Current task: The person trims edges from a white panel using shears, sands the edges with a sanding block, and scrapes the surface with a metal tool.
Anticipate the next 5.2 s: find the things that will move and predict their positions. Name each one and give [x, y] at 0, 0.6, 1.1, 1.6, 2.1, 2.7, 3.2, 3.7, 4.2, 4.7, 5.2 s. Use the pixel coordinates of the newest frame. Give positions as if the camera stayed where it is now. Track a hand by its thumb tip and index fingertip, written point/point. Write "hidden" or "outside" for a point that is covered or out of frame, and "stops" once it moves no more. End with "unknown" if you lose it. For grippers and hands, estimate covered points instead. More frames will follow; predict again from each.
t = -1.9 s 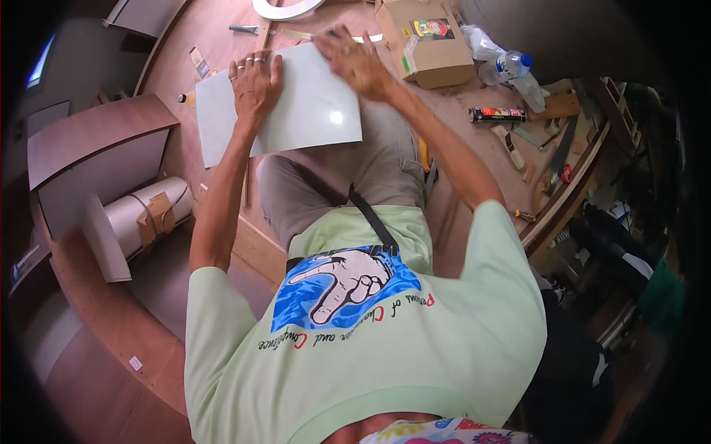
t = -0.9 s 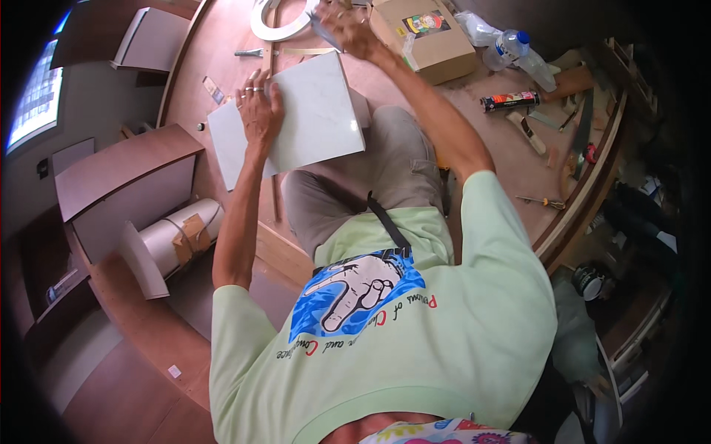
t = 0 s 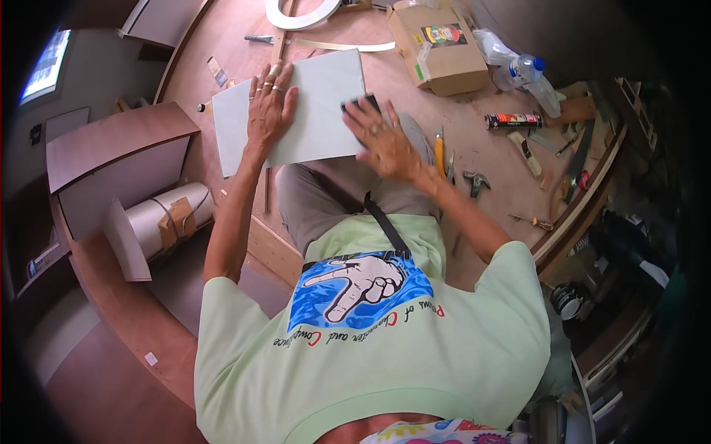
white laminated panel box: [294, 111] [294, 111] [294, 111] [294, 111] [294, 111] [291, 115] [289, 126] [278, 134] [277, 143] [299, 143] [302, 139]
dark sandpaper piece: [364, 105] [359, 40] [481, 152] [484, 192] stops
long metal file: [451, 169] [451, 169] [451, 169] [451, 169] [451, 169] [451, 169] [451, 169] [451, 169] [451, 169] [451, 169] [447, 196]
left hand: [294, 89]/[289, 65] [296, 87]/[292, 63] [367, 80]/[361, 51] [372, 141]/[383, 119] [332, 182]/[340, 173] [271, 153]/[277, 145] [254, 159]/[260, 146] [223, 141]/[235, 132] [224, 147]/[234, 138] [240, 144]/[241, 133] [247, 135]/[247, 131]
right hand: [351, 149]/[343, 111] [345, 75]/[333, 51] [500, 147]/[489, 135] [505, 189]/[516, 197] [429, 99]/[430, 85] [365, 51]/[364, 47] [371, 93]/[373, 84] [345, 178]/[351, 167] [346, 188]/[347, 169] [391, 183]/[390, 175] [440, 204]/[448, 205]

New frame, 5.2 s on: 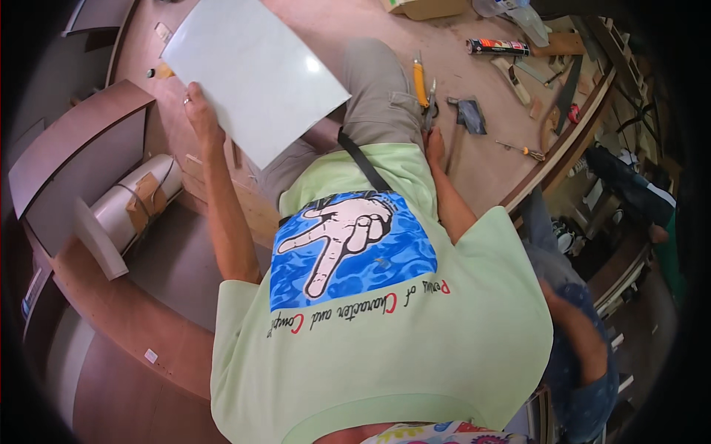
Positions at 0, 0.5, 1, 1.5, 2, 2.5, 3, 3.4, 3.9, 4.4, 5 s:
white laminated panel box: [256, 75] [247, 58] [247, 49] [238, 61] [239, 66] [241, 62] [244, 68] [241, 50] [239, 52] [242, 46] [241, 57]
long metal file: [429, 120] [482, 89] [438, 106] [431, 126] [434, 101] [432, 115] [431, 128] hidden hidden hidden hidden
yellow utility knife: [420, 82] [420, 82] [420, 82] [420, 82] [420, 82] [414, 70] [436, 69] [357, 101] [355, 114] [443, 129] [425, 132]
left hand: [193, 85]/[194, 83] [345, 81]/[345, 70] [348, 69]/[351, 61] [319, 42]/[324, 34] [324, 67]/[326, 57] [332, 80]/[341, 61] [302, 43]/[298, 26] [299, 26]/[293, 10] [297, 27]/[292, 11] [299, 28]/[296, 13] [312, 46]/[305, 30]
right hand: [422, 130]/[430, 131] [466, 94]/[469, 96] [434, 117]/[438, 118] [428, 136]/[433, 134] [429, 117]/[435, 115] [416, 72]/[427, 62] [431, 62]/[435, 60] [357, 78]/[359, 71] [351, 87]/[354, 74] [434, 108]/[441, 104] [427, 81]/[438, 68]

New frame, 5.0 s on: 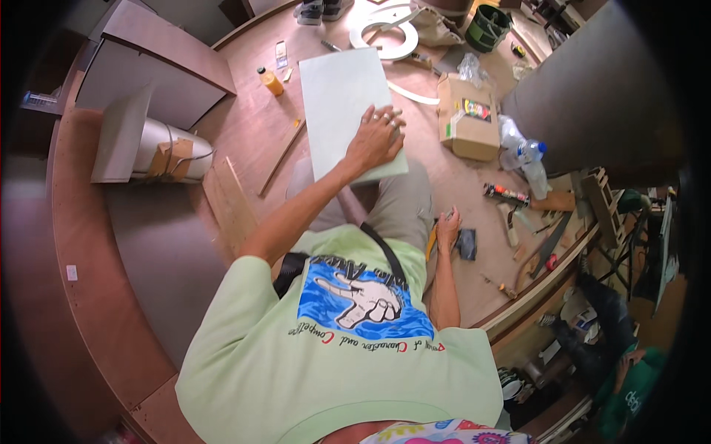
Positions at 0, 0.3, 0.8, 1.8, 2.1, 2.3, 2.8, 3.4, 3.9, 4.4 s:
wooden hand plane: [418, 60] [418, 60] [419, 57] [433, 69] [375, 92] [407, 109] [482, 145] [487, 177] [480, 145] [480, 150]
left hand: [401, 137]/[402, 124] [396, 137]/[400, 124] [364, 125]/[370, 110] [384, 106]/[382, 89] [371, 97]/[389, 93] [401, 110]/[418, 103] [466, 100]/[501, 137] [484, 120]/[495, 151] [478, 100]/[498, 132] [479, 115]/[479, 131]
right hand: [443, 212]/[455, 206] [431, 145]/[440, 134] [422, 73]/[428, 59] [442, 108]/[448, 101] [382, 136]/[397, 109] [406, 157]/[423, 131] [501, 201]/[513, 191] [490, 176]/[496, 164] [542, 177]/[547, 169] [484, 148]/[489, 145]

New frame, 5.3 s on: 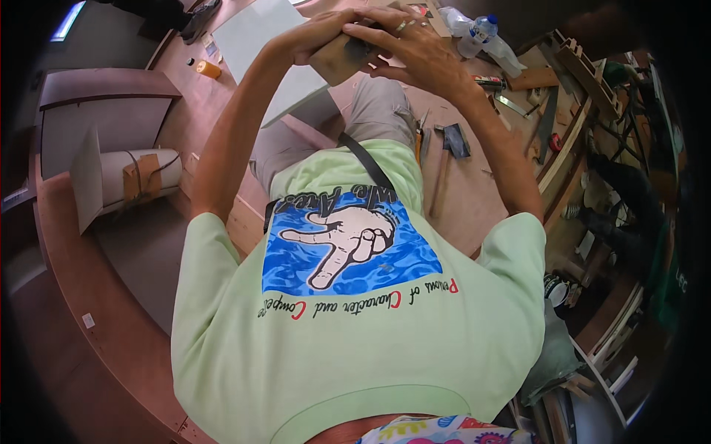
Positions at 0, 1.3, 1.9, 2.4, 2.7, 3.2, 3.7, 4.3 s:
white laminated panel box: [267, 53] [282, 59] [285, 72] stops
wooden hand plane: [350, 53] [363, 65] [370, 63] [368, 65] [368, 70] [367, 67] stops
left hand: [368, 17]/[388, 33] [308, 59]/[304, 46] stops
right hand: [373, 68]/[349, 23] [357, 83]/[363, 56] [361, 85]/[367, 53] [360, 83]/[366, 51] [361, 87]/[368, 56] [359, 88]/[365, 57] [360, 85]/[367, 51] [359, 86]/[365, 50]

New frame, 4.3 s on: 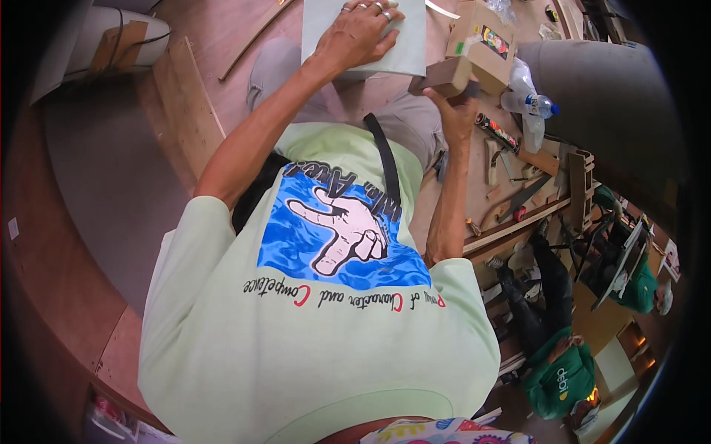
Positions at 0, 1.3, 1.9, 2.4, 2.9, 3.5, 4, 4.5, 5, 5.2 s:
white laminated panel box: [364, 28] [364, 28] [364, 28] [364, 28] [364, 28] [374, 10] [389, 2] [362, 27] [359, 36] [360, 36]
wooden hand plane: [444, 77] [449, 75] [438, 80] [450, 74] [441, 76] [490, 91] [492, 109] [462, 74] [441, 57] [440, 61]
left hand: [393, 33]/[396, 15] [391, 32]/[395, 12] [391, 34]/[398, 15] [390, 34]/[396, 15] [389, 35]/[395, 16] [397, 65]/[420, 54] [401, 64]/[413, 63] outside outside outside
right hand: [423, 90]/[452, 62] [426, 89]/[456, 62] [417, 94]/[444, 69] [425, 88]/[454, 61] [418, 89]/[446, 64] [457, 91]/[480, 77] [441, 108]/[466, 93] [409, 95]/[440, 71] [418, 96]/[451, 70] [418, 98]/[449, 73]

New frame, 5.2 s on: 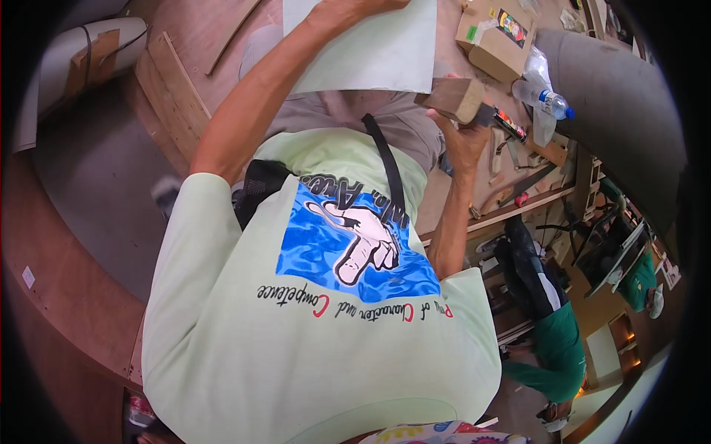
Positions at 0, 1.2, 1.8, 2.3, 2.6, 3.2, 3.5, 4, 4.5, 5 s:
white laminated panel box: [360, 39] [356, 38] [369, 1] outside outside outside [383, 7] [374, 1] outside outside
long metal file: hidden hidden hidden hidden hidden hidden hidden [441, 155] [438, 83] [433, 69]
wooden hand plane: [454, 99] [460, 99] [511, 97] [506, 104] [471, 99] [475, 120] stops
left hand: outside outside [410, 57]/[430, 51] [398, 85]/[405, 86] [402, 90]/[408, 91] [412, 77]/[425, 78] [401, 51]/[422, 40] [414, 40]/[427, 23] [412, 29]/[420, 8] [413, 31]/[424, 8]
right hand: [425, 109]/[462, 80] [424, 111]/[458, 72] [470, 93]/[498, 81] [470, 96]/[492, 88] [449, 97]/[469, 90] [411, 154]/[417, 155] [396, 145]/[399, 145] [424, 167]/[424, 165] [415, 116]/[441, 96] [405, 107]/[427, 84]

